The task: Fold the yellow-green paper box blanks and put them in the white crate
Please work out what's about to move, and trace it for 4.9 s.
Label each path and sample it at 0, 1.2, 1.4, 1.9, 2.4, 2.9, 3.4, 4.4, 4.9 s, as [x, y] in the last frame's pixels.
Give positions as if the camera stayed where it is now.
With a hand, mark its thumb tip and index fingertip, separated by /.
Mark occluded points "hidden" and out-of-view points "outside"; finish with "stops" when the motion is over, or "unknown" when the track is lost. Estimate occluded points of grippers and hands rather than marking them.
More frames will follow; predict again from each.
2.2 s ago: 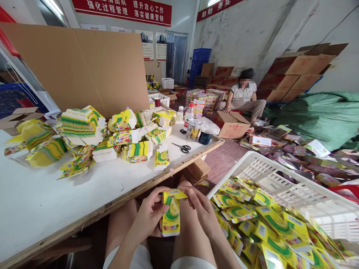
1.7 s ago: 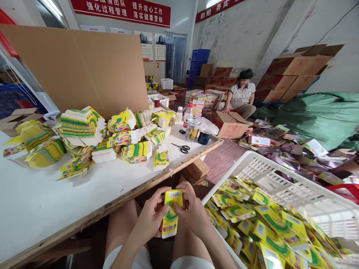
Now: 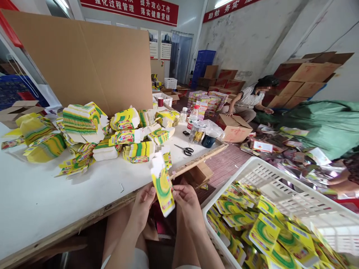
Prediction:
yellow-green paper box: [163, 188] [173, 219] [175, 226] [173, 219] [173, 220] [198, 189] hidden hidden hidden
yellow-green paper box: hidden [165, 160] [165, 160] [165, 160] [165, 160] [165, 160] [165, 160] [165, 200] [169, 203]
left hand: [155, 186]/[161, 180] [170, 207]/[166, 190] [172, 213]/[168, 196] [172, 210]/[172, 192] [173, 210]/[172, 192] [173, 205]/[169, 182] [166, 201]/[164, 185] [160, 197]/[167, 188] [166, 199]/[156, 183]

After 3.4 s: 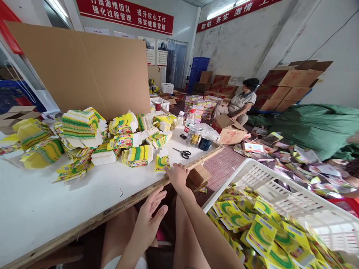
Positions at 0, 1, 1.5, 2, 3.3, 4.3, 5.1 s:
yellow-green paper box: [162, 162] [164, 201] [168, 204] [176, 227] [176, 225] [194, 228] hidden
left hand: [165, 203]/[163, 187] [159, 200]/[166, 190] [165, 201]/[155, 186] [173, 219]/[169, 205] [174, 215]/[172, 196] [194, 198]/[198, 196] [168, 171]/[166, 164]
right hand: [168, 164]/[171, 164] [171, 206]/[169, 202] [172, 207]/[172, 205] [180, 207]/[178, 202] [178, 212]/[176, 198] [205, 208]/[204, 207] [168, 163]/[170, 162]

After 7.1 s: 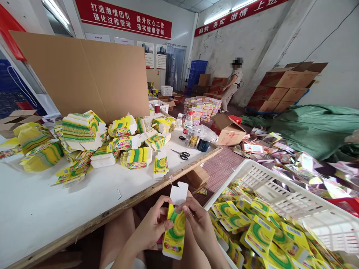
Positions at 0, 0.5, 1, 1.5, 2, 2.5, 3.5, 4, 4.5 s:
yellow-green paper box: [175, 228] [174, 218] [175, 221] [177, 222] [231, 201] hidden hidden hidden hidden
yellow-green paper box: [161, 164] [161, 164] [161, 164] [161, 164] [161, 164] [164, 164] [169, 197] [171, 202] [175, 221]
left hand: [176, 222]/[172, 202] [173, 213]/[174, 197] [177, 216]/[176, 197] [177, 213]/[175, 195] [175, 189]/[173, 173] [167, 181]/[165, 168] [166, 195]/[171, 187] [168, 196]/[168, 191] [171, 215]/[168, 199]
right hand: [183, 205]/[178, 209] [180, 209]/[178, 196] [178, 208]/[178, 200] [181, 205]/[178, 195] [238, 211]/[236, 209] [173, 174]/[175, 169] [172, 197]/[169, 193] [174, 202]/[173, 204] [181, 204]/[177, 204]

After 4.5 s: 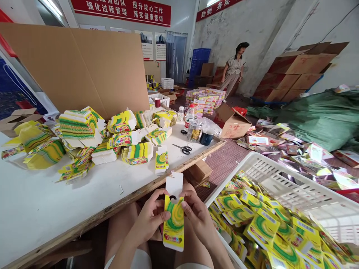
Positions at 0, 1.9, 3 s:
left hand: [172, 211]/[169, 194] [163, 177]/[164, 166] [162, 175]/[160, 167]

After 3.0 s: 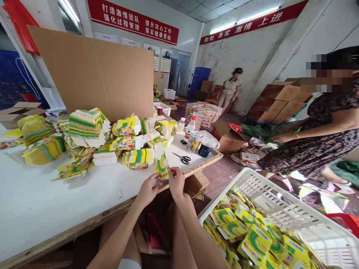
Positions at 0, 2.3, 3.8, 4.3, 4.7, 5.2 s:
yellow-green paper box: [162, 167] [177, 218] [182, 227] [224, 216] hidden hidden
left hand: [162, 183]/[161, 174] [172, 217]/[170, 198] [176, 218]/[175, 199] [182, 199]/[182, 183] [165, 182]/[166, 173] [166, 179]/[161, 165]

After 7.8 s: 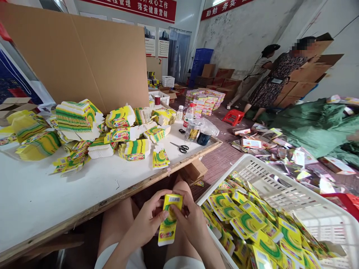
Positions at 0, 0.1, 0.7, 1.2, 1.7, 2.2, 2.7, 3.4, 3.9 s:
yellow-green paper box: [169, 219] [171, 220] [249, 221] stops
yellow-green paper box: [160, 158] [160, 158] [160, 158] [163, 154] [170, 191] [171, 196] [170, 208] [173, 221] [172, 222]
left hand: [170, 211]/[171, 191] [170, 211]/[170, 190] [163, 171]/[164, 164] [163, 170]/[162, 161] [168, 186]/[175, 180] [169, 187]/[174, 190] [169, 201]/[167, 183] [172, 212]/[174, 194] [172, 214]/[173, 193]
right hand: [174, 204]/[173, 194] [175, 203]/[172, 191] [197, 188]/[197, 185] [174, 155]/[175, 155] [176, 190]/[173, 187] [175, 196]/[173, 199] unknown

